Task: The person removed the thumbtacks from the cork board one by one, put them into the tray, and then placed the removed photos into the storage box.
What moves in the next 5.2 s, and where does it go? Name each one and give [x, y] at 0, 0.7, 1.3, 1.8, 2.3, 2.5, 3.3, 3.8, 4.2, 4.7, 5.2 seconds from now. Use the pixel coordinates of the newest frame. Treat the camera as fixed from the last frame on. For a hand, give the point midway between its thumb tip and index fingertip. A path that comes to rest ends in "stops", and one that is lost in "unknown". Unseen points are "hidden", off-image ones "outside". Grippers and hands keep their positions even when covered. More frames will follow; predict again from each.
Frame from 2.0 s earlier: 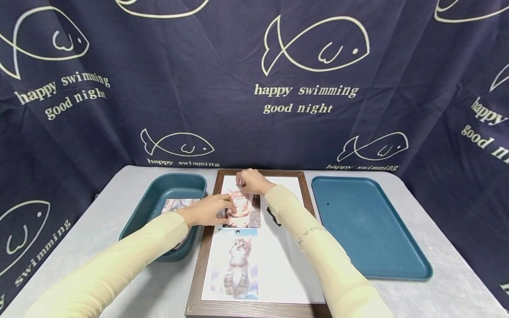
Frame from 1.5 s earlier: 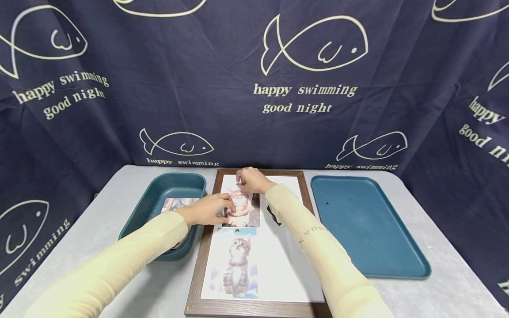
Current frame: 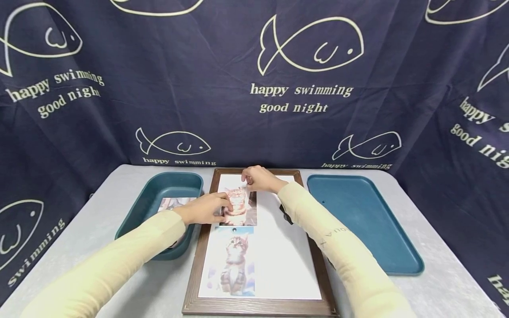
small dark thumbtack: [245, 181] [261, 183] [281, 181] [298, 181] [315, 183] [317, 184] [320, 188] stops
right hand: [250, 185] [267, 187] [286, 185] [304, 182] [322, 185] [324, 186] [326, 190] [327, 188] [324, 184] [309, 182] [292, 184]

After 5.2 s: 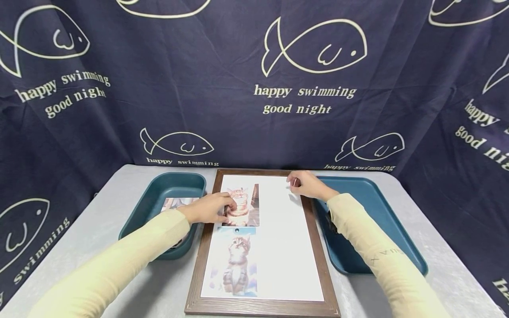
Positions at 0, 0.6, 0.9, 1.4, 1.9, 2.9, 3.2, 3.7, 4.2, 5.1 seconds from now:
right hand: [294, 186] [277, 188] [273, 189] [265, 189] [262, 187] stops

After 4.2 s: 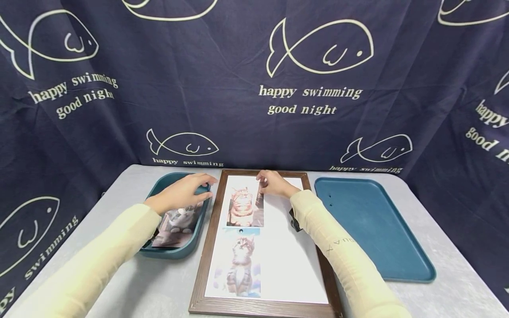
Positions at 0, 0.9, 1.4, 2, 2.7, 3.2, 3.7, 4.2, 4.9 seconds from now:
orange cat photo: [246, 206] [247, 205] [247, 205] [246, 201] [246, 198] [238, 195] [223, 197] [204, 202] [184, 203]
left hand: [218, 189] [182, 181] [166, 182] [154, 189] [154, 194] unknown
right hand: [264, 185] [264, 186] [264, 185] [265, 179] [265, 174] [256, 172] [241, 173] [223, 178] [210, 181]

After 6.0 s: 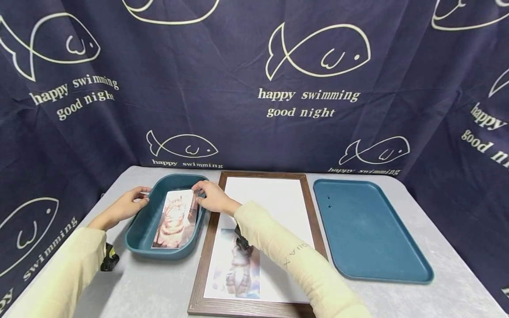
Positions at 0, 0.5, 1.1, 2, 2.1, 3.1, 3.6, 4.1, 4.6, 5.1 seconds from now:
left hand: [154, 195] [155, 195] [154, 195] [161, 186] [164, 186] [197, 201] [211, 214] [217, 225] [221, 236] [227, 247]
right hand: [198, 194] [200, 193] [203, 191] [230, 197] [233, 198] [248, 214] [248, 222] [245, 227] [244, 230] [242, 231]

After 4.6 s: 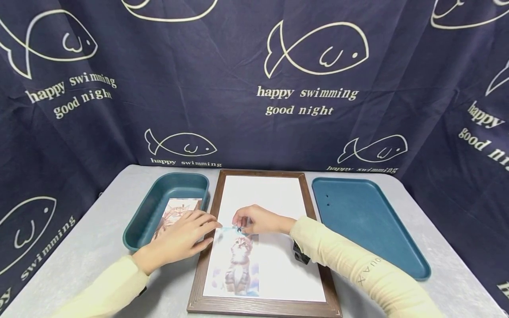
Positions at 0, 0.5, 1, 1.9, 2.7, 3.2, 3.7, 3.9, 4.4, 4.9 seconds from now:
small dark thumbtack: [239, 231] [239, 231] [239, 231] [238, 229] [238, 229] [238, 229] [238, 228] [238, 227] [241, 223] [252, 217]
left hand: [221, 235] [227, 245] [227, 252] [227, 256] stops
right hand: [243, 229] [242, 230] [242, 230] [242, 231] [243, 230] [242, 230] [242, 229] [242, 227] [245, 223] [256, 215]

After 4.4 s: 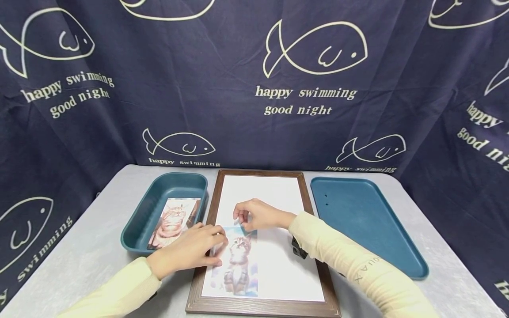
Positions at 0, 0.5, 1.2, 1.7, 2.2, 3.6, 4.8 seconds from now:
small dark thumbtack: [240, 223] [251, 217] [277, 202] [293, 197] [310, 196] [325, 197] hidden
right hand: [245, 223] [256, 215] [282, 201] [297, 198] [315, 195] [331, 198] [322, 194]

